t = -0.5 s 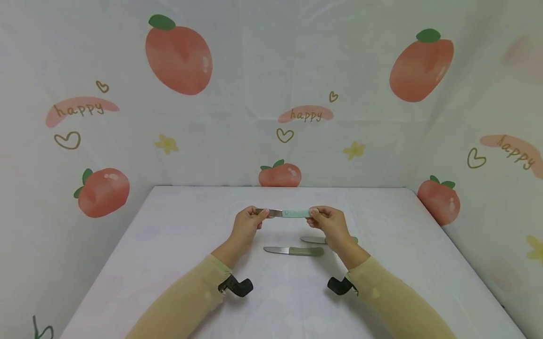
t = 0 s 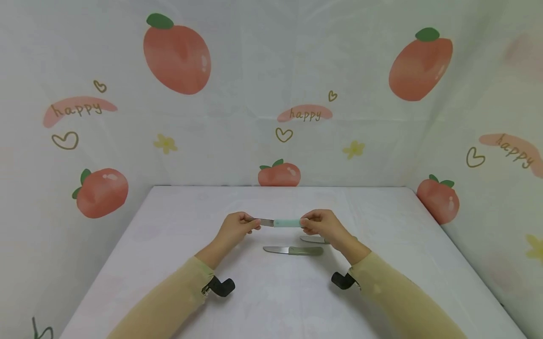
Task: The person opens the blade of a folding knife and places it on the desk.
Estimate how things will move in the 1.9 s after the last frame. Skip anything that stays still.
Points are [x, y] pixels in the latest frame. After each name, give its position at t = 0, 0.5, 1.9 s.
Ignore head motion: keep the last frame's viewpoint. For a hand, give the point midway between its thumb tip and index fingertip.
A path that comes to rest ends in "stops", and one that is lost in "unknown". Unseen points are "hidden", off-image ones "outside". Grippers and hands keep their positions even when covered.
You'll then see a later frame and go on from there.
mint green folding knife: [278, 223] [267, 228] [257, 237]
left hand: [255, 224] [242, 229] [229, 241]
right hand: [299, 223] [289, 228] [279, 237]

